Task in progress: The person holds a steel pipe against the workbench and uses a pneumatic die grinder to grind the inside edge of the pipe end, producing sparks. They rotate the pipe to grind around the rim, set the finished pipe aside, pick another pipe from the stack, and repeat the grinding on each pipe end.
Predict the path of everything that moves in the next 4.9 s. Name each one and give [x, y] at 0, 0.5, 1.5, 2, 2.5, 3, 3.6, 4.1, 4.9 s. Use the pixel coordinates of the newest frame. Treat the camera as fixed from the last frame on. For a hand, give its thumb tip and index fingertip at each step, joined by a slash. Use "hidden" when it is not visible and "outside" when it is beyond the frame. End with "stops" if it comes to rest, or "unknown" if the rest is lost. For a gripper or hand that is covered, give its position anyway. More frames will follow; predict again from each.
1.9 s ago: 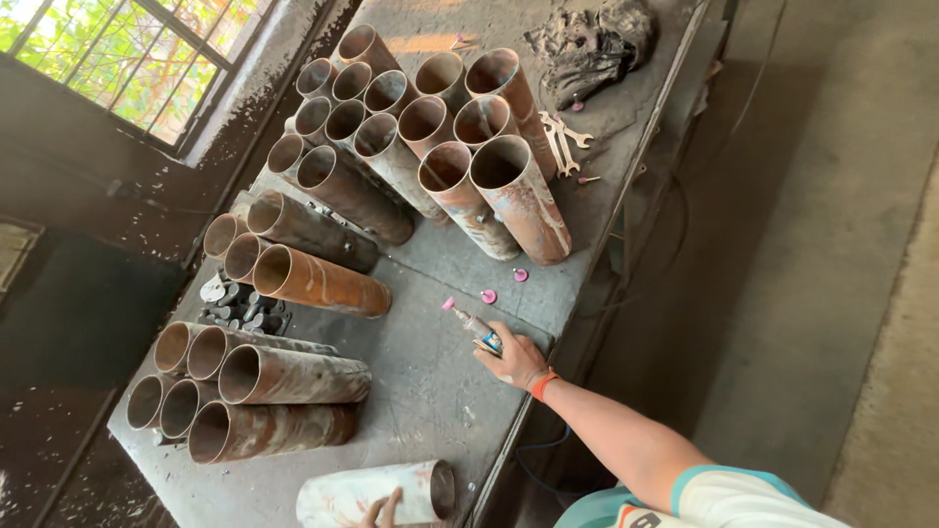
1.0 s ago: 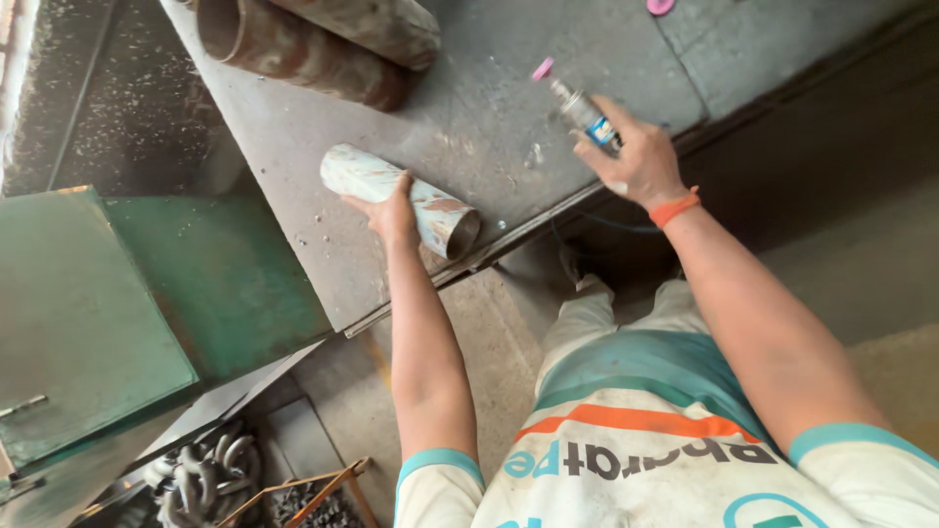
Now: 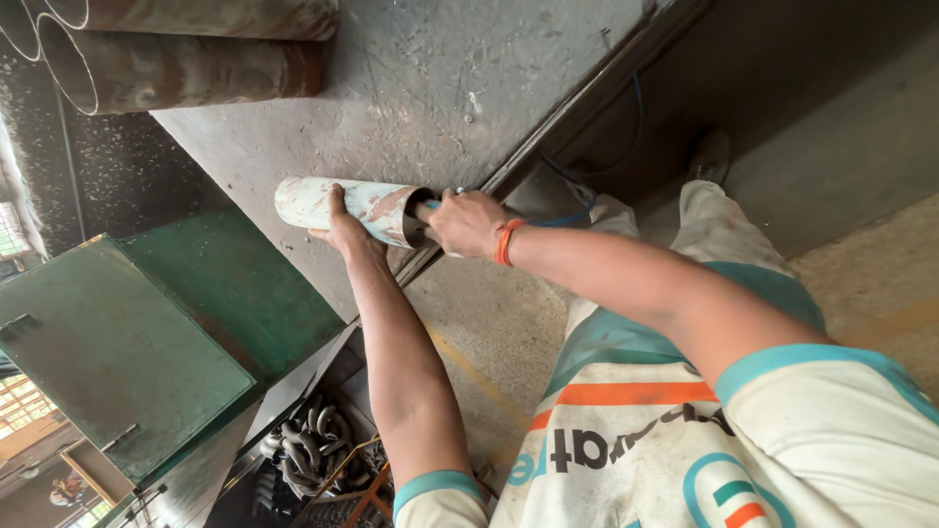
right hand: [435, 232]/[430, 215] [438, 236]/[436, 235] stops

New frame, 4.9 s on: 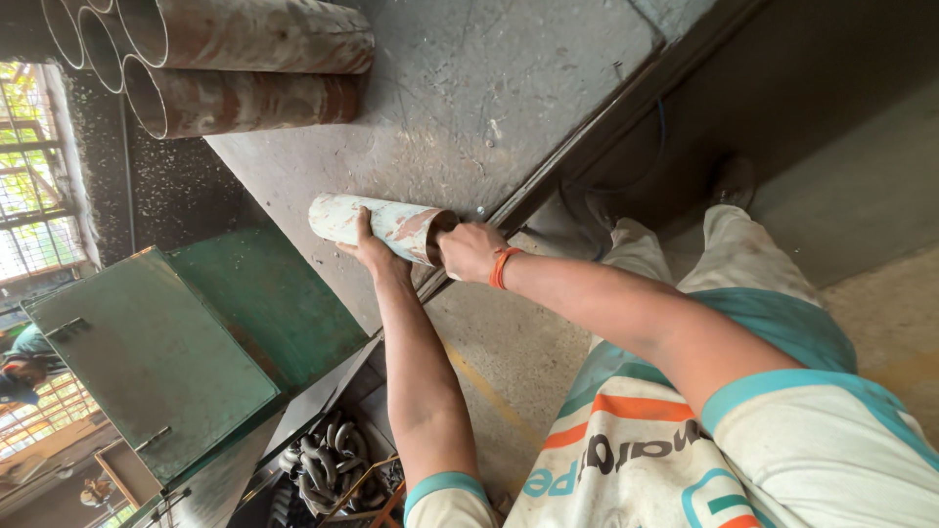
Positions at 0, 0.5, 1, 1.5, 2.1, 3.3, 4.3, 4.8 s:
pneumatic die grinder with pink stone: [442, 236] [441, 238] hidden hidden [443, 235] [455, 232] [525, 138] outside
white-painted steel pipe: [383, 227] [383, 226] [383, 226] [384, 227] [383, 227] [386, 226] [373, 227] [202, 174]
left hand: [363, 210]/[334, 235] [362, 210]/[334, 234] [362, 209]/[332, 231] [362, 209]/[335, 231] [364, 211]/[336, 234] [365, 207]/[331, 237] [364, 207]/[349, 234] [227, 153]/[184, 207]
right hand: [454, 252]/[455, 254] [454, 253]/[454, 252] [448, 249]/[449, 252] [451, 251]/[453, 252] [455, 251]/[455, 253] [451, 244]/[462, 233] [534, 177]/[549, 151] [490, 32]/outside

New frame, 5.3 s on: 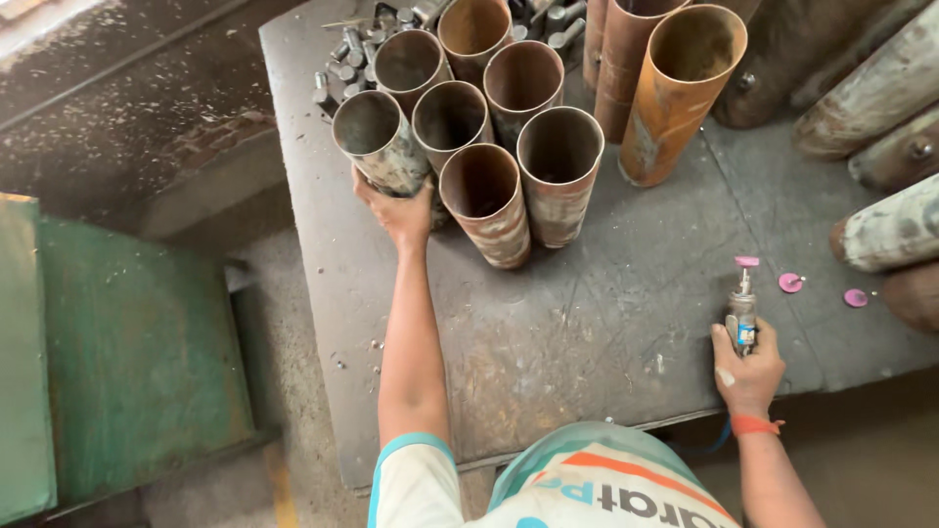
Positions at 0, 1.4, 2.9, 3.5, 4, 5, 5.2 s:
pneumatic die grinder with pink stone: [742, 315] [743, 321] [734, 337] [724, 344] [718, 406] [595, 433] [563, 431]
white-painted steel pipe: [387, 153] [425, 193] stops
pale steel pipe with rusty ends: [894, 229] [892, 192] [553, 378] [523, 373] [485, 392] [484, 379] [482, 379]
left hand: [427, 178]/[353, 165] outside [630, 489]/[619, 471] [548, 376]/[514, 346] [503, 374]/[429, 365] [507, 358]/[435, 344] [504, 359]/[433, 348]
right hand: [718, 326]/[743, 321] [720, 339]/[752, 324] [717, 353]/[739, 337] [710, 364]/[734, 339] [711, 434]/[722, 398] [594, 460]/[588, 434] [574, 455]/[565, 444]

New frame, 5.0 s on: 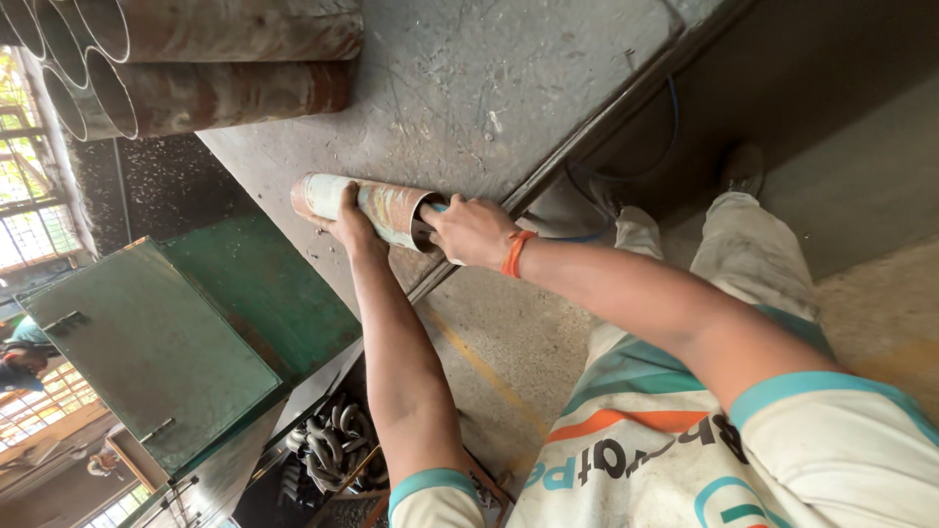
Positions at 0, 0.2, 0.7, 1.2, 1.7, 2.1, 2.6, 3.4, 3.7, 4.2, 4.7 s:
pneumatic die grinder with pink stone: [436, 213] [431, 221] [431, 228] [429, 225] [429, 233] [426, 228] hidden hidden hidden hidden hidden
right hand: [437, 237]/[434, 216] [449, 236]/[445, 230] [444, 246]/[441, 245] [445, 245]/[438, 237] [447, 247]/[442, 242] [440, 242]/[439, 242] [435, 248]/[435, 249] [438, 246]/[439, 247] stops

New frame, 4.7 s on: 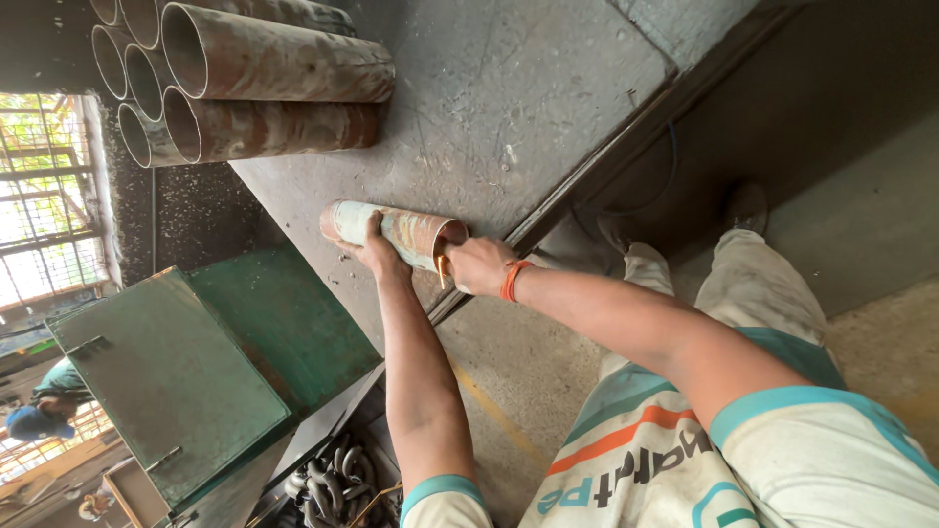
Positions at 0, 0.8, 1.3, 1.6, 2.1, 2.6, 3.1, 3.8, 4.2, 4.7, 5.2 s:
pneumatic die grinder with pink stone: hidden [452, 246] [451, 245] [451, 245] [450, 245] hidden hidden [531, 164] [532, 54] [527, 54] [537, 39]
pale steel pipe with rusty ends: [393, 235] [392, 238] [393, 236] [392, 237] [390, 236] [389, 239] [383, 241] [373, 245] [365, 250] [235, 242] [225, 84]
left hand: [375, 212]/[328, 230] [376, 214]/[328, 228] [376, 213]/[326, 227] [376, 213]/[327, 230] [375, 213]/[322, 231] [374, 212]/[323, 232] [374, 214]/[325, 239] [364, 211]/[342, 238] [360, 219]/[335, 222] [256, 223]/[231, 210] [316, 57]/[214, 60]
right hand: [465, 264]/[464, 264] [461, 263]/[462, 262] [458, 264]/[458, 264] [454, 261]/[458, 263] [459, 263]/[461, 263] [458, 260]/[461, 261] [453, 258]/[460, 251] [524, 200]/[547, 163] [515, 86]/[542, 47] [513, 81]/[542, 39] [522, 66]/[552, 25]

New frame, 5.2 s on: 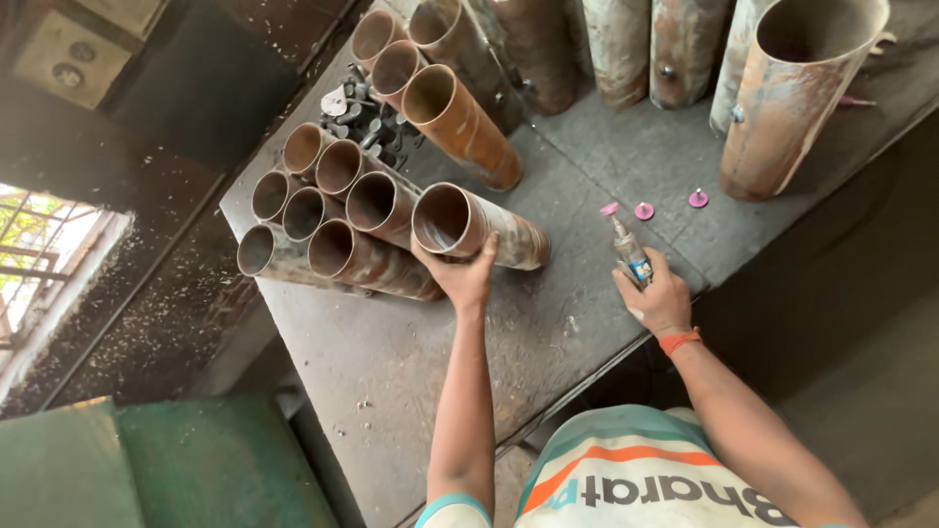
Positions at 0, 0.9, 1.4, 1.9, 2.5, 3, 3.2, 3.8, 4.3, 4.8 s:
pneumatic die grinder with pink stone: [631, 255] [631, 253] [631, 253] [629, 249] [627, 248] [642, 253] [642, 254] [649, 255] [649, 260] [638, 274]
pale steel pipe with rusty ends: [481, 232] [467, 161] [429, 148] [407, 128] [391, 118] [430, 108] [430, 108] [430, 108] hidden hidden
orange rusty steel pipe: [462, 128] [462, 128] [462, 128] [462, 128] [462, 128] [519, 202] [532, 223] [506, 306] [485, 390] [479, 411]
left hand: [494, 231]/[416, 216] [441, 174]/[434, 168] [407, 143]/[392, 141] [385, 124]/[370, 119] [367, 90]/[350, 74] [479, 179]/[467, 189] [507, 204]/[467, 188] [487, 351]/[481, 289] [496, 379]/[446, 372] [484, 397]/[422, 415]
right hand: [617, 270]/[642, 249] [618, 270]/[644, 246] [617, 270]/[642, 245] [617, 268]/[641, 244] [616, 266]/[641, 240] [629, 271]/[652, 248] [628, 272]/[652, 248] [633, 272]/[656, 248] [630, 275]/[653, 249] [627, 292]/[643, 260]

